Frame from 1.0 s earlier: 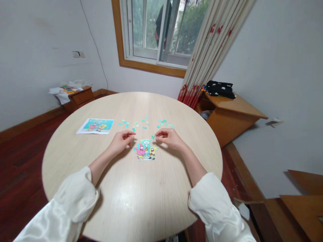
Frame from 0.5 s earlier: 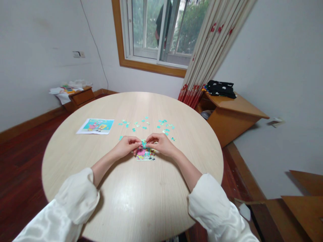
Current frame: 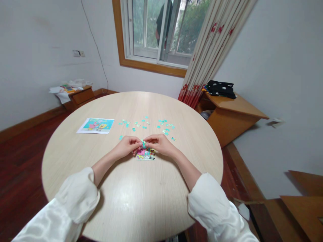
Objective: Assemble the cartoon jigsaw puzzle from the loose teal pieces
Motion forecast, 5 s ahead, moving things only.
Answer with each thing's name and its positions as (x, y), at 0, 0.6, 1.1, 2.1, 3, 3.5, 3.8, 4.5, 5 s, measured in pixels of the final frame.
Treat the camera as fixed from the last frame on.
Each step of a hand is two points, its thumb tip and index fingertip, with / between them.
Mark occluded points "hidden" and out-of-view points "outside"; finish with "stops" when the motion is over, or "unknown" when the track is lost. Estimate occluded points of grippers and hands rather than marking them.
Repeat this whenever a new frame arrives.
teal jigsaw piece: (144, 145) (154, 139) stops
left hand: (145, 145)/(141, 148) (140, 139)/(137, 142) stops
right hand: (144, 146)/(142, 143) (154, 141)/(156, 138) (155, 141)/(154, 139) (154, 143)/(156, 140) (155, 143)/(153, 138) (156, 143)/(155, 139) (155, 143)/(156, 139) (155, 141)/(155, 139) (156, 140)/(156, 140)

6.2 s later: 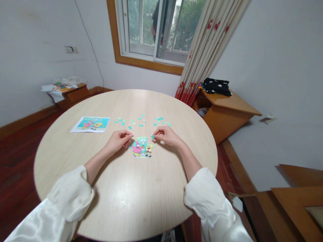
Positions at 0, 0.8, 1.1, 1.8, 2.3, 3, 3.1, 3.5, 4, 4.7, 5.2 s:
left hand: (134, 136)/(132, 139) (134, 136)/(132, 139) (134, 136)/(132, 139) (133, 137)/(132, 139) (134, 137)/(132, 139) (133, 136)/(132, 138) (133, 136)/(132, 139) (133, 136)/(132, 139) (133, 136)/(131, 138) (133, 135)/(131, 138) (145, 142)/(142, 133)

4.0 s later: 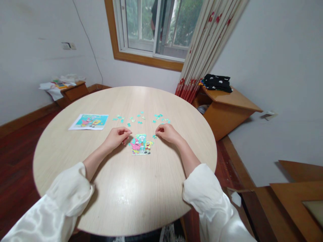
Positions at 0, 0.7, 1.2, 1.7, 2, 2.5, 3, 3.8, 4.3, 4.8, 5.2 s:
teal jigsaw piece with dark markings: hidden hidden hidden hidden hidden (168, 133) (168, 133) (164, 130) (149, 129) (146, 131) (145, 132)
pale teal jigsaw piece: (132, 135) (131, 135) hidden hidden hidden hidden hidden (133, 131) (142, 135) stops
left hand: (132, 133)/(130, 135) (131, 132)/(129, 135) (144, 139)/(141, 130) (147, 141)/(141, 132) (146, 140)/(142, 131) (133, 130)/(135, 128) (132, 130)/(134, 129) (130, 128)/(132, 127) (139, 132)/(139, 134) (143, 134)/(143, 137) (143, 134)/(142, 137)
right hand: (156, 134)/(156, 135) (155, 138)/(153, 137) (157, 138)/(152, 137) (157, 137)/(152, 136) (155, 136)/(152, 135) (171, 126)/(165, 126) (168, 134)/(168, 133) (164, 132)/(163, 131) (149, 129)/(151, 128) (146, 132)/(148, 132) (145, 133)/(148, 133)

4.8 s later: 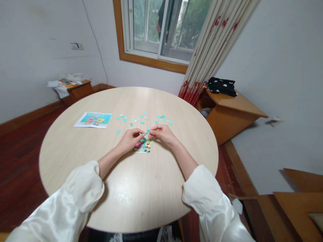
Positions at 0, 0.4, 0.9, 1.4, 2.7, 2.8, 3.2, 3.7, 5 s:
teal jigsaw piece with dark markings: (148, 132) (147, 133) (146, 134) (148, 134) (152, 135) (152, 136) (151, 138) (151, 138) (150, 146)
left hand: (145, 135)/(145, 137) (145, 135)/(144, 137) (146, 136)/(144, 139) (145, 135)/(143, 138) (143, 142)/(148, 145) (141, 143)/(149, 145) stops
right hand: (148, 132)/(150, 132) (147, 133)/(150, 133) (147, 135)/(147, 134) (149, 133)/(148, 132) (152, 133)/(152, 133) (151, 135)/(151, 135) (151, 137)/(149, 138) (151, 136)/(152, 136) (149, 148)/(152, 145)

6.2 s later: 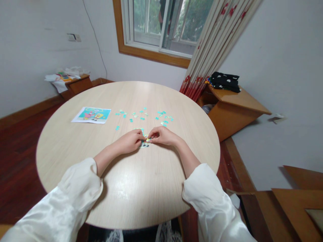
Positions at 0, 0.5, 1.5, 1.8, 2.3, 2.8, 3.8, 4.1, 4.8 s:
teal jigsaw piece: hidden hidden hidden hidden (156, 133) (156, 133) (154, 136) (152, 138) (152, 140)
left hand: (140, 140)/(148, 142) (140, 140)/(147, 143) (139, 140)/(147, 144) (140, 140)/(147, 143) (141, 141)/(151, 141) (141, 141)/(149, 142) (147, 140)/(149, 138) stops
right hand: (149, 142)/(148, 141) (150, 139)/(150, 139) (151, 141)/(152, 141) (151, 141)/(152, 142) (156, 128)/(157, 130) (160, 129)/(159, 130) (155, 137)/(154, 137) (153, 140)/(152, 140) (153, 141)/(152, 140)

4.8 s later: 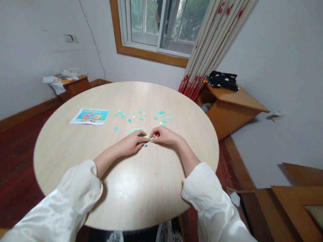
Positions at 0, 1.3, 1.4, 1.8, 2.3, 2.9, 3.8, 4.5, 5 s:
solid teal jigsaw piece: (130, 121) (130, 121) (130, 121) (130, 121) (130, 121) (130, 121) (125, 124) stops
left hand: (145, 143)/(152, 143) (128, 132)/(131, 135) (128, 131)/(130, 134) (131, 132)/(131, 132) (125, 125)/(126, 126) (117, 121)/(118, 121) (125, 127)/(128, 128) (151, 148)/(156, 144) (150, 150)/(156, 144)
right hand: (152, 141)/(151, 140) (170, 123)/(166, 123) (170, 123)/(166, 123) (174, 123)/(169, 119) (172, 123)/(166, 119) (170, 123)/(165, 119) (163, 123)/(157, 119) (159, 122)/(152, 121) unknown

